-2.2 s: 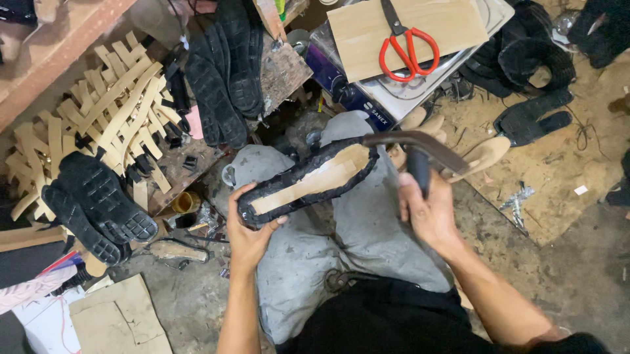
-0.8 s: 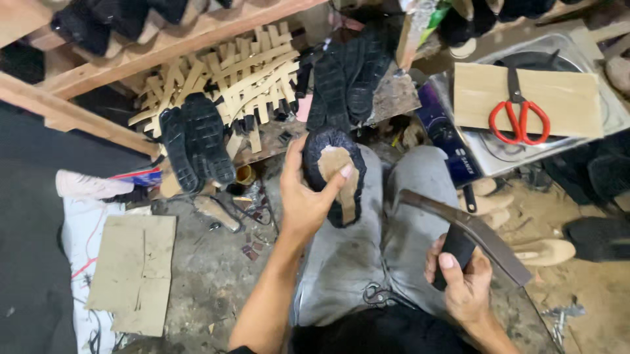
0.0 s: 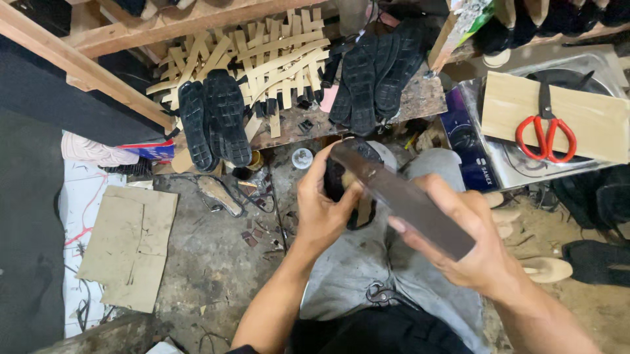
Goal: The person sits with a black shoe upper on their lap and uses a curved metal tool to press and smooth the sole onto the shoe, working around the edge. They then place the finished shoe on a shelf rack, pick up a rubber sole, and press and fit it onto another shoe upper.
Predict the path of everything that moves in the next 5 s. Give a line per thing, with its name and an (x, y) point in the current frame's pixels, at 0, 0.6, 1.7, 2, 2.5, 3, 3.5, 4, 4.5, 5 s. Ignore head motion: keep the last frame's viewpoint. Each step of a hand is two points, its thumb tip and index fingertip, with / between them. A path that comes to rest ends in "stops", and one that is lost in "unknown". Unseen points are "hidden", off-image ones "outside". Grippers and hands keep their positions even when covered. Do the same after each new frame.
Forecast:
black strapped shoe on a last: (352, 183) (330, 178) (394, 204) (410, 215) (410, 215) (407, 214) (432, 209) (488, 223) (419, 205) (404, 212)
curved metal hammer with black handle: (408, 202) (422, 174) (435, 335) (423, 319) stops
black rubber sole: (195, 126) (195, 126) (195, 126) (195, 126) (195, 126) (195, 126) (196, 113) (204, 139) (263, 138) (300, 148)
left hand: (364, 179)/(346, 146) (326, 164)/(309, 143) (394, 165)/(390, 143) (400, 175)/(386, 145) (242, 138)/(231, 128) (243, 132)/(226, 117) (209, 117)/(210, 106) (192, 142)/(200, 126) (250, 152)/(258, 135) (291, 142)/(334, 131)
right hand: (402, 225)/(408, 200) (405, 201)/(400, 198) (475, 299)/(476, 296) (479, 241)/(460, 244) (450, 230)/(440, 240) (406, 227)/(445, 194) (417, 209)/(474, 160) (524, 208)/(465, 166) (402, 210)/(444, 159) (426, 199)/(459, 171)

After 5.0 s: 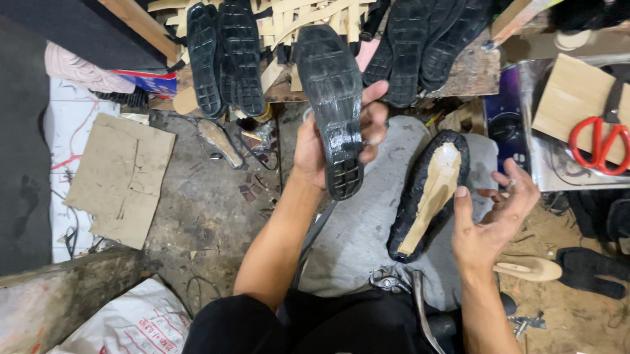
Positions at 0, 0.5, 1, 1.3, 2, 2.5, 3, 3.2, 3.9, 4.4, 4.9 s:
black rubber sole: (333, 108) (370, 107) (237, 71) (240, 47) (234, 59) stops
black rubber sole: (407, 49) (407, 49) (407, 49) (407, 49) (412, 34) (484, 30) stops
black rubber sole: (380, 59) (380, 59) (380, 59) (380, 59) (380, 59) (380, 59) (402, 55) (416, 45) (473, 22) (476, 24) (546, 193)
left hand: (324, 99)/(377, 95) (361, 98)/(411, 94) (247, 68)/(232, 49) (253, 69)/(235, 39) (393, 74)/(401, 43) (442, 58)/(433, 42) (388, 53)/(399, 30) (401, 45)/(416, 16) (456, 63)/(461, 19) (464, 64)/(477, 9) (478, 157)/(488, 100)
right hand: (460, 189)/(509, 165) (471, 192)/(499, 175) (476, 207)/(484, 196) (460, 211)/(464, 198) (499, 206)/(498, 196) (490, 201)/(490, 192) (488, 203)/(490, 195) (488, 201)/(489, 193) (489, 196)/(491, 187) (488, 192)/(489, 183) (521, 205)/(536, 179)

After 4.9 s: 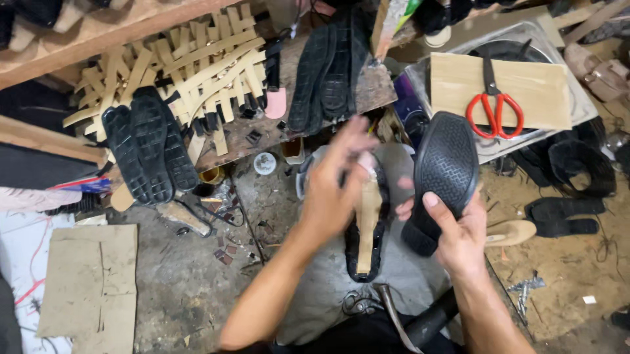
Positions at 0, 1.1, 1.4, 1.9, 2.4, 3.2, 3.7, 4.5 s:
black strapped shoe on a last: (367, 218) (315, 178) (315, 182) (317, 185) (315, 192) (310, 205) (280, 210) (275, 206)
black rubber sole: (442, 180) (362, 189) (358, 186) (356, 187) (349, 192) (325, 200) (281, 204) (274, 204)
left hand: (374, 169)/(361, 120) (320, 187)/(304, 137) (326, 178)/(309, 138) (324, 175)/(310, 143) (311, 180)/(310, 150) (296, 186)/(296, 161) (237, 171)/(243, 148) (253, 181)/(246, 161)
right hand: (425, 197)/(432, 170) (355, 202)/(352, 193) (351, 200)/(347, 194) (351, 201)/(346, 193) (344, 207)/(341, 204) (320, 213)/(320, 212) (300, 222)/(308, 235) (293, 215)/(313, 226)

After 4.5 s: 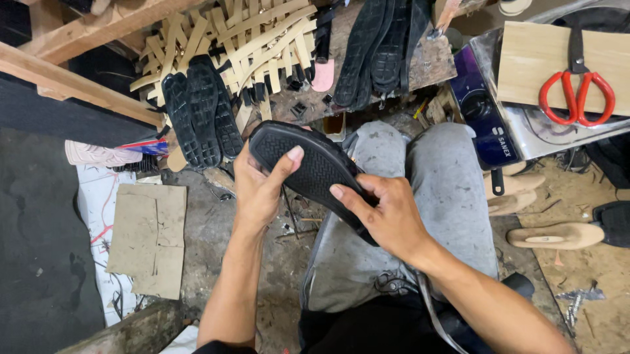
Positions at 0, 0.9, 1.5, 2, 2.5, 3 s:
black strapped shoe on a last: (318, 179) (327, 159) (324, 179) (336, 184) (420, 192) (414, 229)
black rubber sole: (315, 179) (325, 142) (318, 170) (332, 181) (421, 210) (414, 270)
left hand: (300, 151)/(295, 130) (305, 110)/(300, 105) (308, 154)/(289, 135) (336, 175)/(309, 147) (368, 245)/(354, 216) (401, 259)/(392, 231)
right hand: (337, 188)/(355, 202) (340, 145)/(345, 159) (335, 175)/(347, 193) (356, 191)/(361, 198) (456, 220)/(470, 196) (425, 267)/(457, 231)

